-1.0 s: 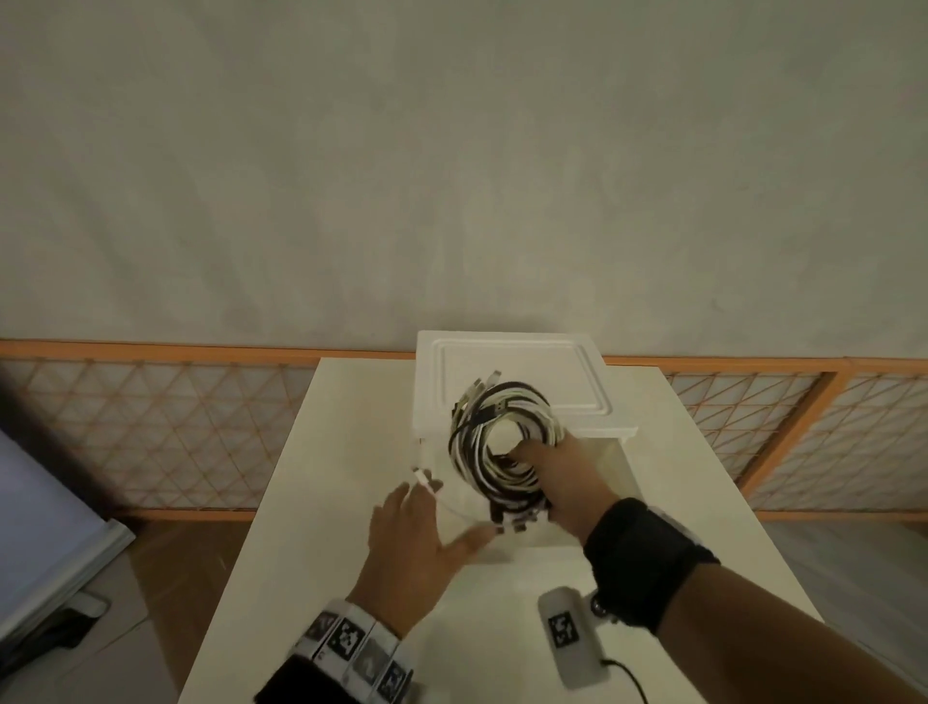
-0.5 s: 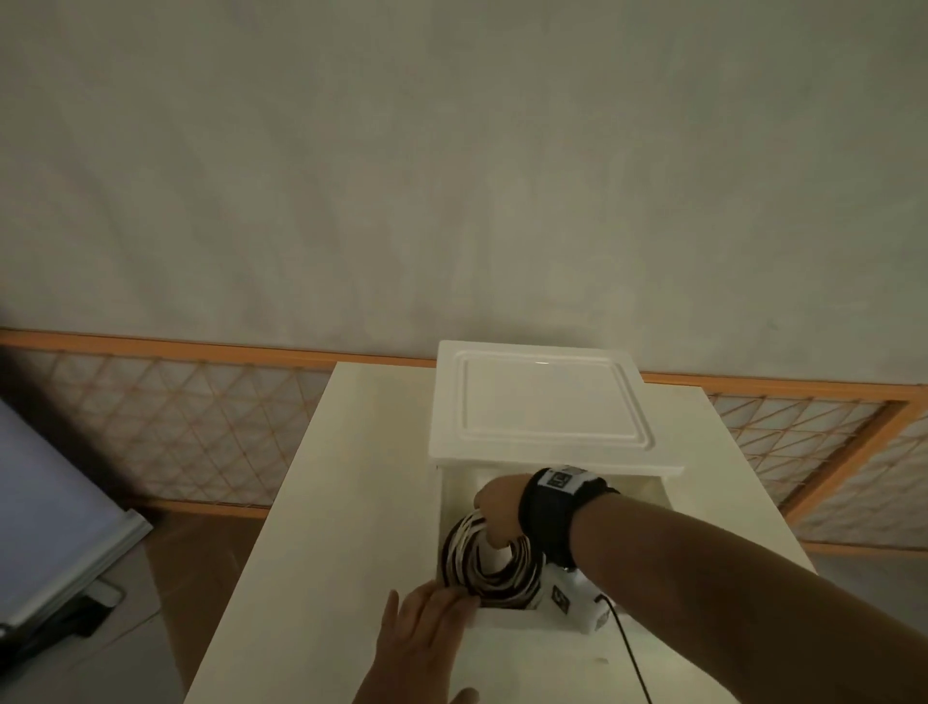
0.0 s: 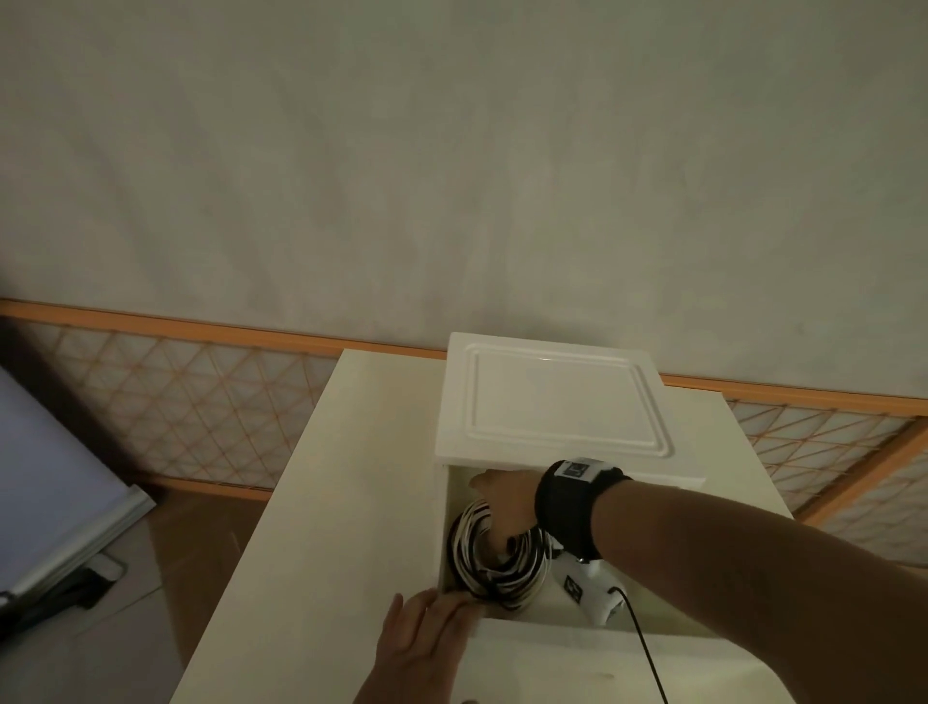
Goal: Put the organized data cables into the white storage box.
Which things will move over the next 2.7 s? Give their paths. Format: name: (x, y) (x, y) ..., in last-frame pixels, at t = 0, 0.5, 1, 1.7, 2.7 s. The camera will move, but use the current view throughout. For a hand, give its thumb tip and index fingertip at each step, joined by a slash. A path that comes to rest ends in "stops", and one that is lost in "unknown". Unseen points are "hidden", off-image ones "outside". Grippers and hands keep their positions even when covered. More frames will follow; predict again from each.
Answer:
coiled bundle of black and white data cables: (496, 554) (486, 563) (495, 562) (493, 564) (516, 539)
left hand: (468, 635)/(478, 613) (477, 644)/(487, 615) (462, 638)/(478, 606) (473, 657)/(486, 613) (469, 657)/(471, 622)
right hand: (491, 551)/(478, 489) (494, 611)/(454, 516) (518, 606)/(453, 508) (494, 605)/(459, 541) (722, 602)/(652, 623)

